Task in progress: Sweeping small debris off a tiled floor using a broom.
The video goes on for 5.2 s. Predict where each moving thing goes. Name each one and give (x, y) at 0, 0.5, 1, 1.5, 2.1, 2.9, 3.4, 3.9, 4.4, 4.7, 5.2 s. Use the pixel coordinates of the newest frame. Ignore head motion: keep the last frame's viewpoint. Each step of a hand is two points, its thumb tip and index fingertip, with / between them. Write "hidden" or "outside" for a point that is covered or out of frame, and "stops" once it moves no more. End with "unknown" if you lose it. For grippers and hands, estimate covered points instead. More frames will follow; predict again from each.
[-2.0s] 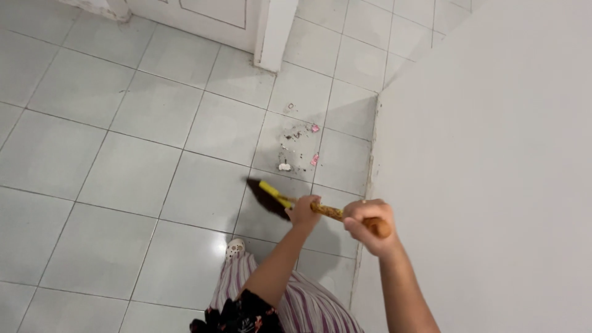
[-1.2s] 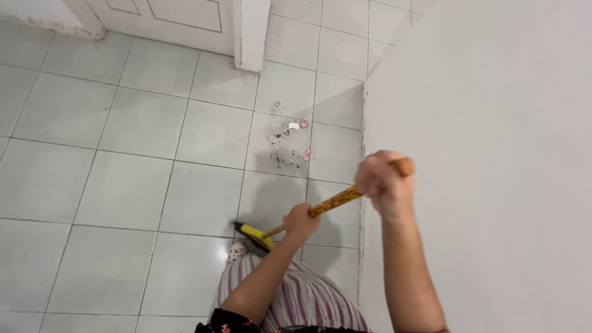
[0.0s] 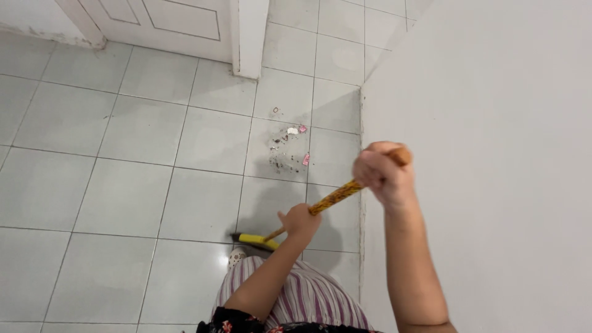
yellow broom with patterned handle: (318, 207) (302, 197) (322, 193) (320, 210) (407, 241) (411, 263) (407, 234) (439, 287) (421, 247) (411, 227) (440, 282)
left hand: (315, 211)/(312, 218) (306, 189)/(302, 198) (324, 198)/(316, 199) (316, 215)/(314, 213) (394, 241)/(382, 241) (389, 269)/(380, 264) (384, 237)/(381, 234) (409, 304)/(409, 302) (395, 256)/(387, 251) (388, 232)/(381, 228) (402, 293)/(396, 286)
right hand: (367, 155)/(387, 177) (310, 207)/(327, 216) (384, 158)/(385, 177) (343, 193)/(349, 214) (535, 301)/(517, 305) (477, 283)/(471, 305) (475, 273)/(458, 286) (511, 271)/(503, 281) (495, 266)/(477, 280) (476, 256)/(458, 269) (558, 301)/(534, 312)

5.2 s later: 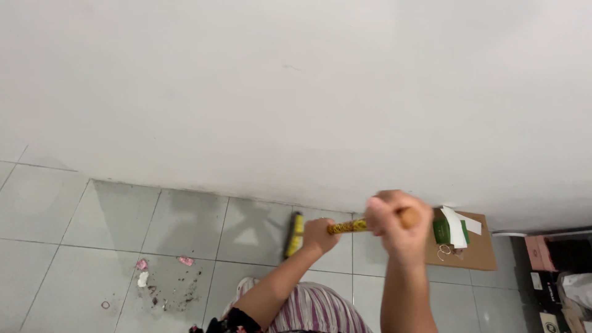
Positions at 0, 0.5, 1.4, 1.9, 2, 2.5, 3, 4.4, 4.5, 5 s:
yellow broom with patterned handle: (338, 228) (309, 235) (336, 233) (323, 233) (309, 235) (295, 235) (343, 226) (281, 211) (271, 210) (216, 199)
left hand: (339, 233)/(332, 233) (307, 233)/(304, 236) (329, 228)/(324, 231) (325, 227)/(319, 223) (311, 232)/(306, 233) (291, 229)/(285, 234) (341, 230)/(336, 230) (301, 210)/(295, 214) (290, 208)/(286, 210) (232, 207)/(230, 203)
right hand: (376, 201)/(384, 225) (320, 219)/(334, 235) (392, 210)/(401, 236) (314, 226)/(328, 239) (320, 224)/(333, 237) (335, 224)/(343, 243) (356, 202)/(368, 224) (246, 179)/(260, 193) (229, 189)/(246, 200) (210, 174)/(228, 190)

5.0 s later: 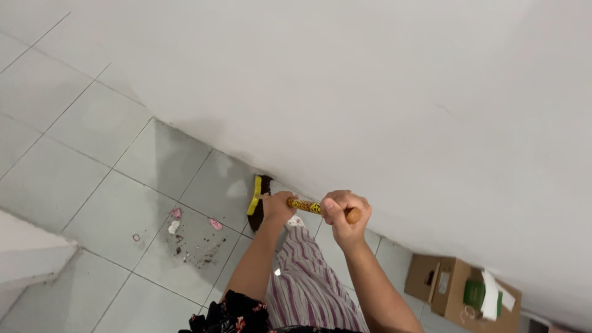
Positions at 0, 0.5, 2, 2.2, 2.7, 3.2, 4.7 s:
yellow broom with patterned handle: (298, 203) (267, 155) (238, 172) (246, 166) (249, 172) (251, 157) (266, 161)
long pink wrapper: (215, 223) (215, 223) (182, 208) (185, 211) (185, 211) (172, 175) (148, 155)
left hand: (294, 207)/(294, 202) (268, 154)/(266, 164) (233, 161)/(233, 167) (239, 158)/(244, 167) (253, 172)/(251, 173) (243, 150)/(245, 158) (263, 164)/(264, 166)
right hand: (329, 197)/(340, 219) (304, 130)/(317, 147) (256, 156)/(280, 157) (273, 121)/(282, 130) (234, 137)/(253, 147) (269, 140)/(296, 143) (236, 80)/(275, 95)

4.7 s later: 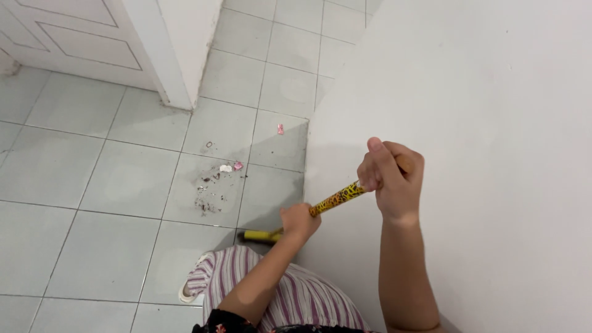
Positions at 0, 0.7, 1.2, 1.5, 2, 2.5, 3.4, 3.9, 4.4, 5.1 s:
yellow broom with patterned handle: (319, 208) (304, 196) (279, 192) (239, 203) (230, 192) (217, 184) (224, 171) (222, 165) (227, 166) (229, 155)
white paper scrap: (225, 168) (225, 168) (225, 168) (225, 168) (225, 168) (225, 168) (173, 149) (241, 150) stops
pile of dark dirt crumbs: (208, 193) (208, 193) (208, 193) (208, 193) (187, 178) (71, 164) (126, 142) (121, 122) stops
left hand: (313, 213)/(311, 215) (305, 197)/(303, 192) (287, 192)/(284, 199) (252, 209)/(250, 209) (248, 191)/(245, 195) (242, 190)/(241, 193) (244, 172)/(243, 176) (238, 178)/(236, 181) (244, 176)/(243, 171) (244, 170)/(242, 171)
right hand: (378, 142)/(383, 179) (316, 189)/(331, 217) (326, 138)/(331, 158) (247, 157)/(255, 173) (209, 195)/(224, 202) (222, 134)/(230, 154) (207, 160)/(214, 178) (239, 77)/(247, 102) (211, 134)/(226, 154) (237, 65)/(243, 88)

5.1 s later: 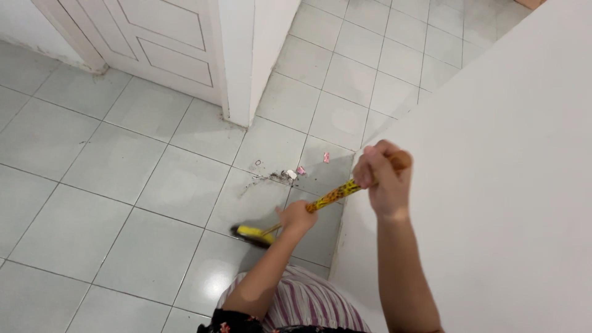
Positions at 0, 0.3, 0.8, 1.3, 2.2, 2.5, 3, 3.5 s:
yellow broom with patterned handle: (316, 205) (306, 211) (319, 199) (325, 205) (329, 191) (294, 208) (266, 213) (267, 183)
pile of dark dirt crumbs: (271, 178) (271, 178) (289, 175) (274, 179) (274, 179) (274, 179) (274, 179) (253, 169)
left hand: (313, 211)/(309, 210) (302, 216)/(299, 213) (325, 202)/(318, 198) (318, 211)/(313, 213) (328, 192)/(323, 190) (302, 210)/(294, 208) (263, 217)/(263, 211) (277, 188)/(276, 181)
right hand: (371, 148)/(372, 169) (331, 189)/(334, 202) (333, 200)/(344, 214) (375, 147)/(381, 172) (361, 179)/(366, 192) (354, 175)/(364, 182) (292, 192)/(305, 205) (263, 178)/(278, 190)

